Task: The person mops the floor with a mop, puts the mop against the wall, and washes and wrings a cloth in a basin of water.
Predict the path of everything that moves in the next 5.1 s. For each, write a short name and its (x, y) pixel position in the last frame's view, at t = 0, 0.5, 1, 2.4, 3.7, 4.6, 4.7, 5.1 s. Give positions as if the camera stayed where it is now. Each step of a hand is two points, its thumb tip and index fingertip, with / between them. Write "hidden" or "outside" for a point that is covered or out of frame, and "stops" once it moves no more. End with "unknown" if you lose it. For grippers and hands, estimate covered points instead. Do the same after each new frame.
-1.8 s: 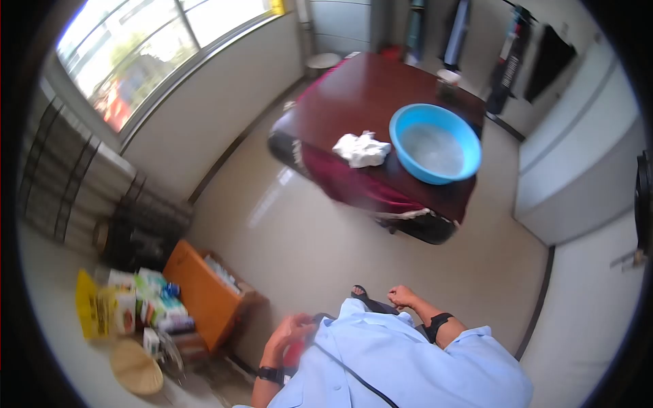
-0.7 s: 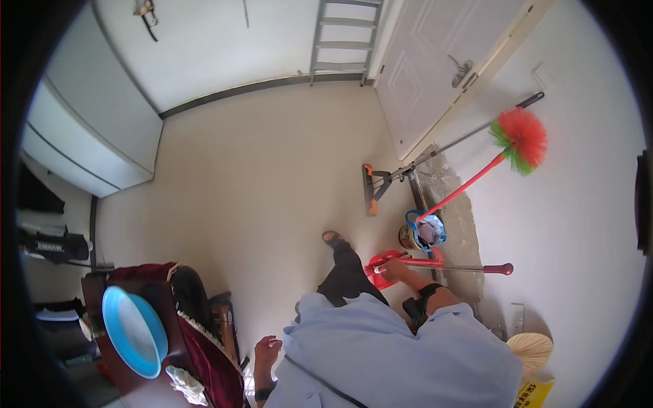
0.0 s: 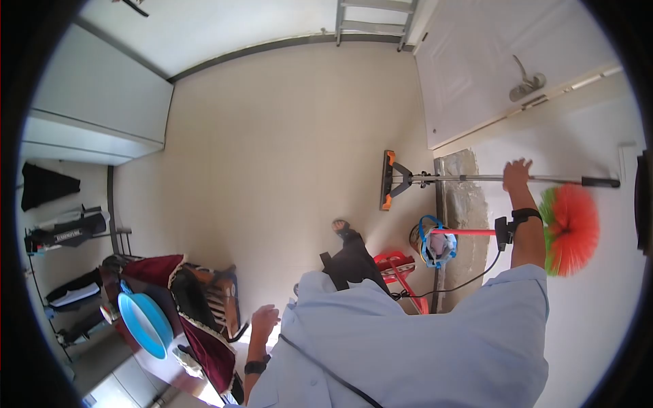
gray and orange sponge mop: (469, 177) (464, 167) (429, 121) (431, 136) (272, 297) (279, 346) (279, 350) (275, 362)
left hand: (275, 312)/(274, 308) (287, 318)/(287, 315) (295, 327)/(291, 322) (270, 289)/(272, 289) (250, 321)/(251, 317) unknown
right hand: (510, 179)/(512, 167) (472, 166)/(470, 161) (424, 124)/(421, 118) (429, 142)/(426, 134) (239, 301)/(236, 306) unknown

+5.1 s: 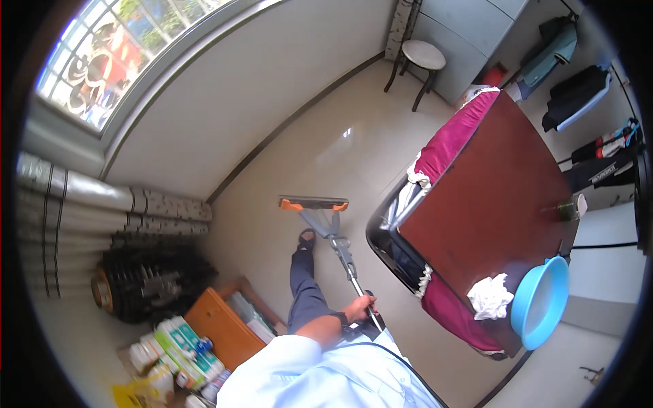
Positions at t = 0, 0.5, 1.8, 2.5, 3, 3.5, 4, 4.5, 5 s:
gray and orange sponge mop: (355, 282) (341, 169) (259, 212) (309, 225) (351, 121) (320, 231) (341, 206) (356, 174) (291, 246)
left hand: (375, 298)/(375, 299) (354, 194)/(353, 196) (278, 243)/(278, 233) (315, 267)/(316, 267) (353, 167)/(350, 147) (263, 311)/(282, 311) (313, 250)/(314, 251) (339, 203)/(348, 201) (257, 288)/(261, 286)
right hand: (424, 400)/(427, 399) (348, 318)/(354, 317) (287, 342)/(299, 326) (280, 363)/(291, 352) (322, 190)/(338, 183) (239, 357)/(257, 357) (268, 308)/(289, 305) (294, 259)/(313, 255) (209, 359)/(225, 358)

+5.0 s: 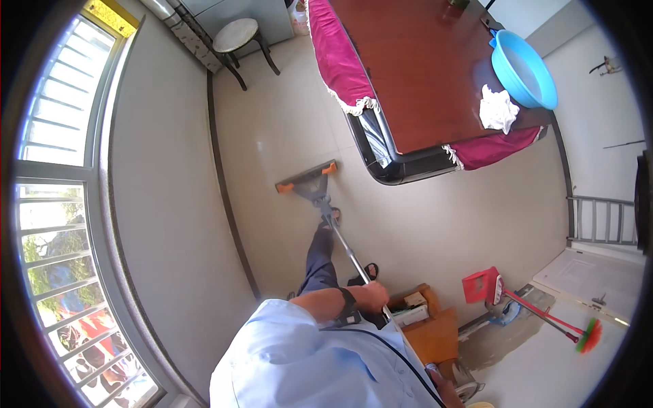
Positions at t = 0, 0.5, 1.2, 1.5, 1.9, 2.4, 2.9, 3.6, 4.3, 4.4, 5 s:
gray and orange sponge mop: (353, 258) (331, 188) (334, 204) (335, 204) (342, 218) (344, 213) (346, 202) (352, 213) (346, 207) (340, 190) (319, 156)
left hand: (376, 308)/(375, 303) (342, 234)/(344, 230) (345, 253)/(345, 250) (346, 256)/(347, 253) (355, 272)/(354, 270) (357, 268)/(356, 266) (355, 257)/(355, 255) (358, 265)/(360, 262) (353, 260)/(353, 258) (346, 238)/(347, 236) (330, 187)/(331, 183)
right hand: (421, 381)/(426, 366) (385, 326)/(383, 311) (387, 346)/(383, 332) (389, 344)/(384, 334) (395, 357)/(391, 345) (399, 360)/(394, 351) (401, 350)/(394, 338) (391, 350)/(387, 338) (390, 348)/(385, 336) (386, 336)/(382, 324) (368, 262)/(370, 241)

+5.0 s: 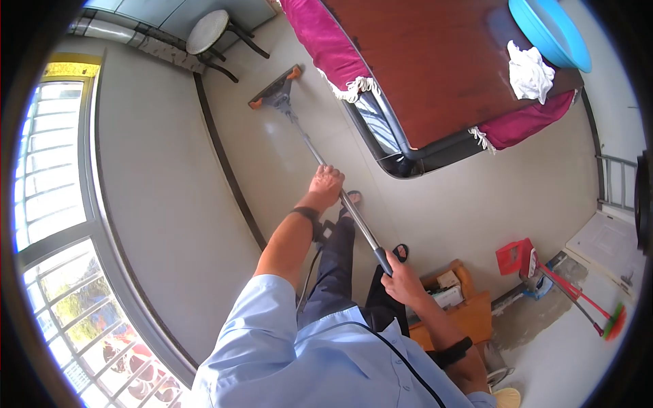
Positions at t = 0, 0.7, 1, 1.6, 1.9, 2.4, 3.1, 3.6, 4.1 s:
gray and orange sponge mop: (317, 156) (388, 264) (356, 218) (284, 193) (353, 241) (418, 271) (356, 176) (447, 255) (487, 293)
left hand: (339, 187)/(338, 181) (414, 323)/(415, 320) (389, 271)/(390, 268) (311, 215)/(309, 208) (388, 278)/(387, 274) (434, 328)/(436, 325) (350, 187)/(353, 173) (424, 266)/(423, 259) (468, 306)/(464, 299)
right hand: (387, 279)/(387, 254) (459, 386)/(463, 373) (446, 350)/(444, 332) (377, 288)/(373, 264) (454, 355)/(451, 336) (468, 404)/(471, 391) (388, 286)/(392, 265) (470, 352)/(475, 337) (520, 373)/(524, 362)

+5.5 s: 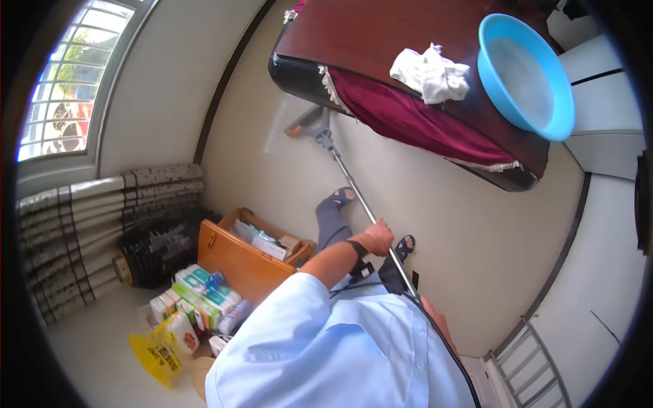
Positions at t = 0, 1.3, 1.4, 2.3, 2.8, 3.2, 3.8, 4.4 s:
gray and orange sponge mop: (360, 197) (288, 159) (307, 180) (289, 114) (280, 140) (355, 219) (248, 176) (250, 187)
left hand: (384, 252)/(382, 245) (319, 182)/(319, 174) (340, 203)/(338, 197) (331, 151)/(331, 150) (320, 164)/(319, 159) (399, 263)/(404, 261) (284, 185)/(285, 185) (294, 189)/(290, 182)
right hand: (423, 314)/(423, 297) (368, 238)/(361, 214) (398, 270)/(392, 247) (347, 189)/(344, 170) (362, 222)/(356, 197) (456, 291)/(458, 274) (330, 221)/(336, 213) (337, 209)/(331, 194)

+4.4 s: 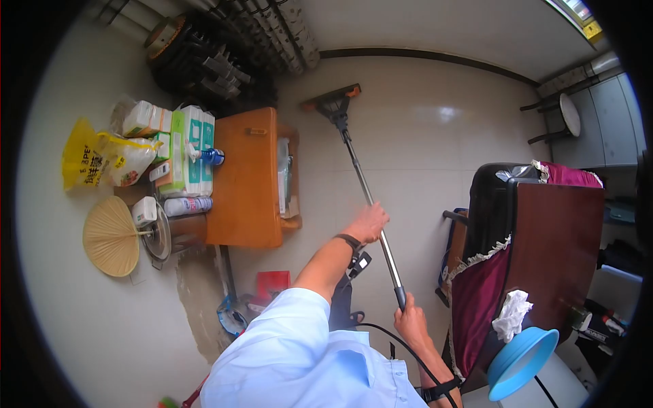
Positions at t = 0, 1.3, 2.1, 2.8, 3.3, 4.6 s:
gray and orange sponge mop: (363, 184) (381, 292) (361, 277) (375, 385) (377, 351) (381, 363)
left hand: (380, 231)/(383, 221) (391, 320)/(392, 318) (372, 303)/(378, 293) (374, 407)/(379, 403) (378, 365)/(378, 362) (373, 384)/(376, 382)
right hand: (400, 311)/(408, 297) (409, 394)/(413, 387) (385, 373)/(392, 359) outside outside outside

